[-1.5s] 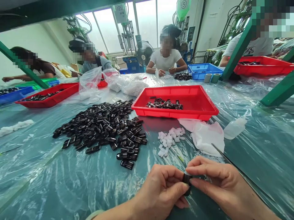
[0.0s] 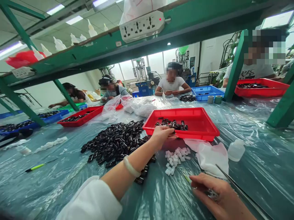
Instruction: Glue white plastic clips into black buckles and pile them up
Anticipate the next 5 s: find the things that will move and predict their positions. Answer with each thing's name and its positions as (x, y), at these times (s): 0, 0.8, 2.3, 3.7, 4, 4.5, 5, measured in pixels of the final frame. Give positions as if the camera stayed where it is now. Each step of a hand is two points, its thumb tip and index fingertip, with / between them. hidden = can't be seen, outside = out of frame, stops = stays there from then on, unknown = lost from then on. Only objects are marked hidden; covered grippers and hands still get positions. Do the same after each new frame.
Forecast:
black plastic buckle: hidden hidden (191, 198) (189, 194) (189, 190) (189, 186) (189, 186)
left hand: (175, 127)/(176, 129) (146, 168)/(144, 154) (191, 189)/(198, 191) (191, 180)/(186, 186) (190, 175)/(184, 190) (187, 171)/(183, 191) (196, 187)/(195, 194)
right hand: (195, 189)/(189, 185) (192, 193)/(189, 198) (196, 215)/(194, 213) (191, 209)/(190, 212) (191, 202)/(193, 208) (192, 203)/(192, 207) (191, 200)/(190, 209)

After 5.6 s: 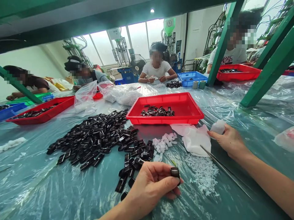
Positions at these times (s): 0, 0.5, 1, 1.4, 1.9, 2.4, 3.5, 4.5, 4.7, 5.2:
black plastic buckle: (175, 175) (181, 185) (184, 190) (184, 190) (184, 191) (184, 192) (186, 194) (185, 192) (184, 192) (186, 193)
translucent glue bottle: (218, 128) (196, 159) (193, 167) (193, 167) (195, 170) (196, 171) (194, 170) (196, 171) (196, 171) (194, 170)
left hand: (185, 179)/(181, 180) (188, 189)/(186, 192) (191, 193)/(191, 200) (192, 195)/(190, 205) (190, 197)/(189, 205) (190, 197)/(188, 205) (195, 197)/(191, 210) (191, 197)/(189, 207) (192, 196)/(189, 206) (193, 200)/(191, 210)
right hand: (210, 126)/(210, 124) (204, 154)/(185, 144) (202, 161)/(183, 154) (200, 163)/(182, 157) (202, 164)/(184, 160) (202, 171)/(184, 164) (202, 169)/(184, 163) (199, 164)/(184, 163) (202, 170)/(185, 164) (199, 163)/(184, 159)

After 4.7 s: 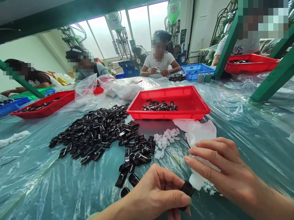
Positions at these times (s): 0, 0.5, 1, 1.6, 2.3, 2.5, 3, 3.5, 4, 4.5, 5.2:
black plastic buckle: (187, 192) (189, 194) (188, 194) (187, 192) (186, 192) (186, 191) (186, 192) (181, 182) (180, 181) (182, 188) (184, 191)
translucent glue bottle: (201, 170) (198, 169) (200, 170) (201, 170) (200, 166) (201, 164) (224, 124) (226, 125) stops
left hand: (196, 198)/(192, 207) (197, 202)/(194, 211) (199, 203)/(192, 207) (194, 199)/(194, 206) (196, 202)/(194, 202) (198, 204)/(194, 198) (197, 209)/(197, 196) (193, 196)/(189, 187) (192, 186)/(189, 186) (179, 176)/(189, 193) (195, 208)/(193, 200)
right hand: (208, 170)/(188, 163) (204, 163)/(187, 157) (207, 159)/(188, 161) (207, 163)/(189, 161) (208, 157)/(189, 157) (206, 155)/(188, 150) (210, 126)/(213, 119) unknown

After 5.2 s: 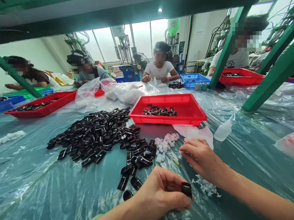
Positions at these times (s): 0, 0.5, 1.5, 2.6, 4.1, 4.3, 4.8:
black plastic buckle: (187, 190) (186, 191) (185, 186) (185, 187) (185, 183) stops
small white plastic clip: (181, 152) (188, 168) (187, 178) (187, 179) (187, 175) stops
left hand: (197, 204)/(195, 198) (191, 200)/(195, 192) (187, 194)/(187, 201) (189, 194)/(186, 202) (190, 191)/(181, 195) (191, 191)/(186, 197) (192, 194)/(185, 198)
right hand: (184, 151)/(180, 154) (194, 169)/(190, 174) (194, 178)/(190, 185) (193, 179)/(189, 187) (194, 176)/(189, 182) (193, 174)/(190, 179) (192, 173)/(190, 180)

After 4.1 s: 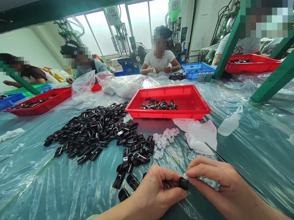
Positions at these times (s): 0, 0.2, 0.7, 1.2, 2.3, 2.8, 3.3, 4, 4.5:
black plastic buckle: (183, 184) (183, 184) (184, 185) (184, 189) stops
small white plastic clip: (186, 176) (186, 174) (186, 174) (185, 182) (184, 185) (183, 186) (183, 187) (187, 188) (187, 189)
left hand: (189, 194)/(178, 198) (190, 194)/(184, 199) (191, 197)/(182, 201) (188, 199)/(177, 202) (187, 200)/(192, 206) (190, 198)/(192, 207) (186, 198)/(179, 206) (190, 200)/(188, 208) (189, 200)/(191, 203)
right hand: (193, 177)/(188, 184) (193, 175)/(189, 181) (192, 174)/(189, 181) (192, 181)/(187, 190) (193, 186)/(185, 196) (192, 189)/(184, 197) (193, 192)/(187, 202) (200, 170)/(200, 180) (194, 171)/(198, 185)

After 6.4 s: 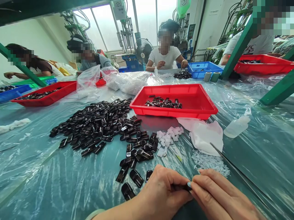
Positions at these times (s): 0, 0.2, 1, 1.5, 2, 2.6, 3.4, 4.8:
black plastic buckle: (187, 187) (185, 185) (190, 189) (167, 144) hidden hidden hidden hidden
small white plastic clip: (189, 185) (187, 182) (187, 173) (165, 135) hidden hidden hidden hidden
black plastic buckle: hidden hidden hidden (150, 182) (150, 182) (155, 178) (186, 182) (182, 173)
left hand: (197, 193)/(192, 208) (193, 194)/(185, 207) (195, 175)/(192, 199) (177, 140)/(172, 150) (168, 101)/(167, 102) (152, 191)/(157, 195) (190, 168)/(184, 160) (188, 162)/(187, 174)

